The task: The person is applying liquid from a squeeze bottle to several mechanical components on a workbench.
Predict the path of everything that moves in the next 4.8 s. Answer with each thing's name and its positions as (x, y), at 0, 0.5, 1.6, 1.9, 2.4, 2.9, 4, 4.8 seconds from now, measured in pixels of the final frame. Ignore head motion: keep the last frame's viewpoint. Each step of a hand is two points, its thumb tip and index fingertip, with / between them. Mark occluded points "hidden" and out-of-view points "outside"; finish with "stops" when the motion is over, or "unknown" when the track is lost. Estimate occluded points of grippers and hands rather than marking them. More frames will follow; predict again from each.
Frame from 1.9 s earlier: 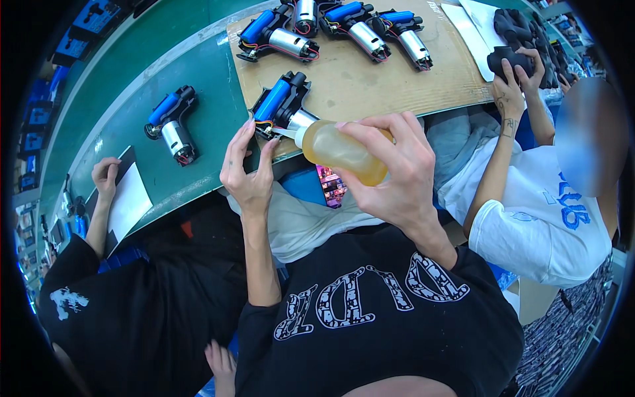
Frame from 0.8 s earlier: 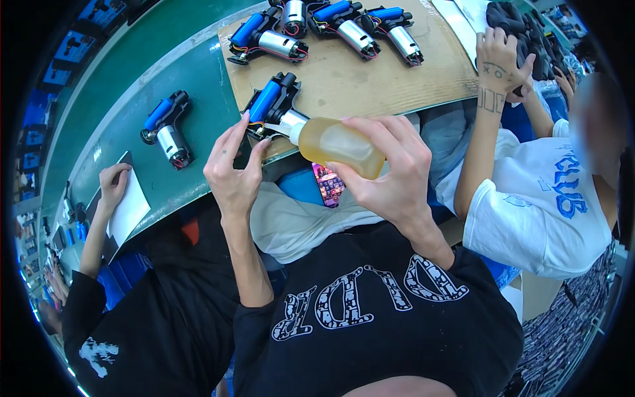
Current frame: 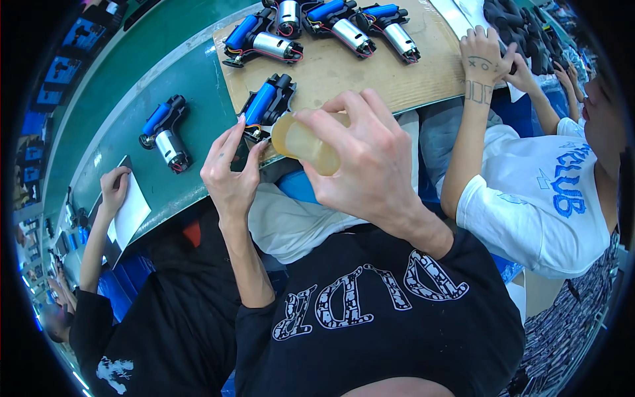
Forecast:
squeeze bottle of amber liquid: (308, 141) (327, 141) (378, 128) (386, 136) (387, 144) (382, 147) (425, 202) (394, 168)
motor assembly with blue battery: (271, 105) (271, 105) (272, 109) (271, 113) (272, 112) (272, 111) outside (407, 3)
left hand: (260, 145)/(243, 116) (262, 146)/(243, 118) (285, 143)/(308, 117) (288, 141)/(307, 118) (290, 142)/(307, 120) (290, 142)/(305, 119) (403, 4)/(424, 5) (178, 140)/(150, 150)
right hand: (318, 158)/(305, 118) (332, 160)/(338, 121) (388, 152)/(394, 105) (397, 161)/(402, 109) (395, 171)/(402, 117) (387, 178)/(396, 119) (420, 235)/(444, 165) (405, 196)/(411, 139)

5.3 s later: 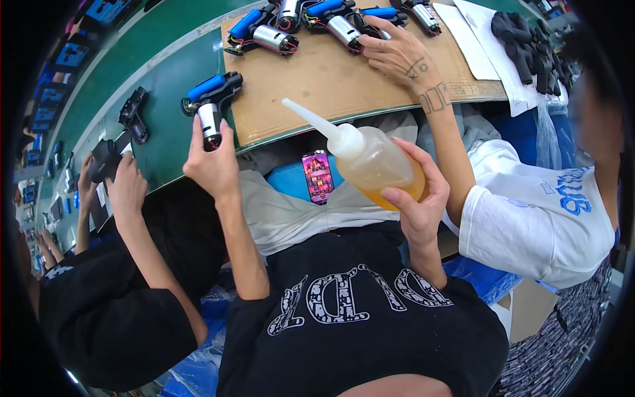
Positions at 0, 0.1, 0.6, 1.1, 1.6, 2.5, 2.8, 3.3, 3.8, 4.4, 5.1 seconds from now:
squeeze bottle of amber liquid: (375, 166) (377, 167) (341, 151) (330, 141) (298, 124) (283, 133) (278, 133) (273, 120) (257, 105) (268, 110) (285, 99)
motor assembly with blue battery: (210, 102) (209, 100) (229, 94) (230, 92) (242, 94) (245, 88) stops
left hand: (220, 120)/(194, 115) (224, 119)/(198, 115) (216, 120)/(193, 112) (219, 117)/(202, 111) (230, 124)/(212, 111) (236, 123)/(218, 108) (237, 122)/(219, 108) (236, 123)/(221, 94) (236, 124)/(222, 93) (233, 122)/(220, 90) (232, 127)/(218, 96)
right hand: (377, 194)/(394, 140) (378, 196)/(396, 140) (344, 180)/(359, 125) (331, 167)/(347, 116) (304, 144)/(315, 98) (288, 150)/(290, 110) (285, 150)/(282, 110) (281, 135)/(276, 96) (268, 116)/(252, 81) (276, 127)/(267, 87) (291, 116)/(297, 75)

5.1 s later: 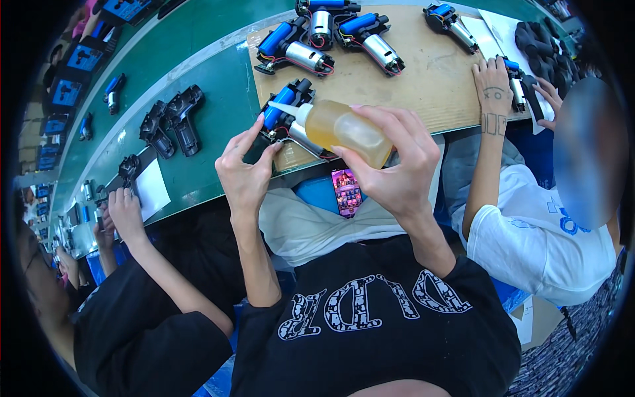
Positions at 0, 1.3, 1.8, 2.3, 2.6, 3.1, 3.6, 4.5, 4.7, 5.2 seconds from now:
squeeze bottle of amber liquid: (344, 132) (435, 204) (429, 162) (430, 147) (428, 151) (422, 188) (400, 163) (335, 139) (341, 144) (335, 150)
motor assembly with blue battery: (291, 111) (411, 42) (424, 48) stops
motor assembly with blue battery: (114, 92) (114, 92) (161, 45) (158, 46) (188, 48) (265, 114) (290, 99) stops
left hand: (276, 147)/(261, 116) (413, 65)/(420, 63) (178, 39)/(144, 48) (158, 53)/(143, 54) (191, 64)/(167, 65) (276, 131)/(248, 120) (276, 133)/(248, 117) (276, 132)/(260, 117) stops
right hand: (348, 148)/(358, 111) (433, 249)/(453, 170) (426, 193)/(448, 139) (430, 180)/(451, 125) (429, 184)/(448, 125) (420, 218)/(443, 157) (399, 194)/(419, 136) (338, 155)/(335, 117) (344, 160)/(345, 125) (337, 164)/(336, 133)

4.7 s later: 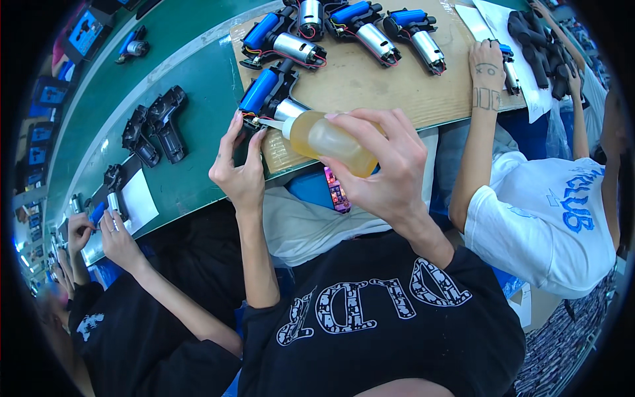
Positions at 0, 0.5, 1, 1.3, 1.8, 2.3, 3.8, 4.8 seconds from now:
squeeze bottle of amber liquid: (330, 140) (324, 146) (340, 134) (349, 124) (321, 122) (309, 122) (429, 190) (431, 130)
motor assembly with blue battery: (274, 95) (274, 95) (274, 95) (274, 95) (274, 95) (274, 95) outside (427, 7)
motor assembly with blue battery: (132, 46) (132, 46) (132, 46) (132, 46) (132, 46) (132, 46) (132, 46) outside
left hand: (260, 131)/(241, 116) (259, 130)/(241, 114) (260, 128)/(239, 111) (261, 129)/(236, 111) (262, 130)/(240, 105) (259, 129)/(239, 105) (398, 12)/(428, 6) outside
right hand: (335, 157)/(334, 118) (327, 161)/(324, 128) (341, 149)/(356, 112) (345, 141)/(363, 103) (325, 137)/(321, 96) (315, 139)/(301, 99) (412, 228)/(458, 158) (417, 151)/(451, 114)

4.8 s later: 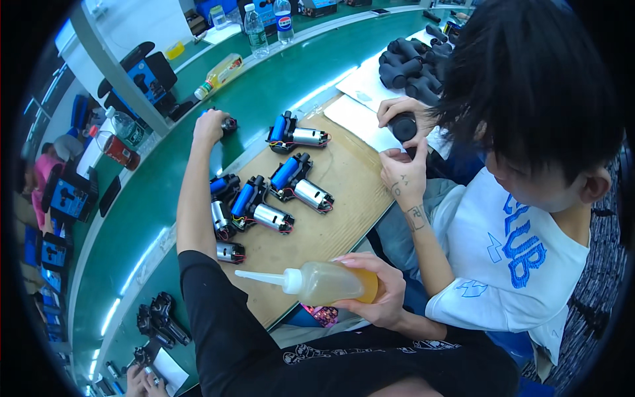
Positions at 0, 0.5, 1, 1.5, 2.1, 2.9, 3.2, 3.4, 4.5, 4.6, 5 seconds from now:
squeeze bottle of amber liquid: (332, 284) (338, 284) (322, 313) (303, 309) (268, 317) (273, 313) (266, 318) (255, 316) (243, 308) (241, 309) (264, 307)
motor assembly with blue battery: (219, 124) (190, 221) (222, 282) (225, 277) stops
left hand: (214, 128)/(227, 117) (193, 239)/(191, 209) (244, 296)/(247, 280) (234, 320)/(201, 316) (230, 309)/(212, 304) (230, 306)/(212, 301) (230, 306)/(212, 301) (231, 305)/(213, 302) (229, 306)/(210, 292) stops
right hand: (331, 302)/(342, 262) (342, 307)/(354, 257) (329, 329)/(331, 288) (310, 321)/(306, 290) (280, 321)/(263, 306) (284, 319)/(271, 302) (277, 323)/(259, 307) (268, 322)/(247, 306) (256, 312)/(234, 301) (254, 312)/(232, 300) (270, 313)/(258, 294)

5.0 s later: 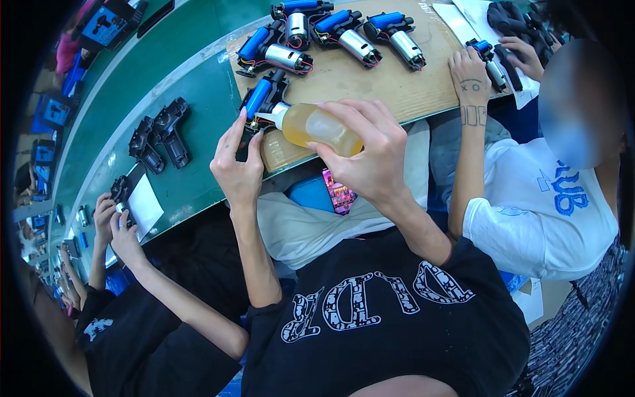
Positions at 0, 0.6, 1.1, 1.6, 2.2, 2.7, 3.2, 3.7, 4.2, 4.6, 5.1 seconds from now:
squeeze bottle of amber liquid: (319, 129) (345, 124) (395, 127) (393, 162) (457, 184) (440, 180) (419, 184) (409, 172) (409, 182) (410, 175) (411, 170)
motor assembly with blue battery: (269, 100) (269, 100) (271, 105) (267, 109) (414, 6) (424, 10) stops
left hand: (258, 135)/(244, 111) (259, 137)/(242, 113) (290, 135)/(311, 108) (292, 138)/(304, 117) (415, 14)/(421, 16) (372, 28)/(384, 15) (202, 151)/(216, 159) (221, 147)/(226, 161) (226, 145)/(228, 161) (225, 148)/(228, 165) (218, 148)/(224, 164)
right hand: (320, 143)/(325, 107) (345, 140)/(357, 101) (393, 147)/(411, 106) (398, 185)/(406, 133) (455, 212)/(477, 166) (454, 207)/(452, 155) (439, 217)/(427, 145) (402, 223)/(410, 136) (410, 235)/(411, 149) (403, 234)/(410, 145) (400, 223)/(416, 140)

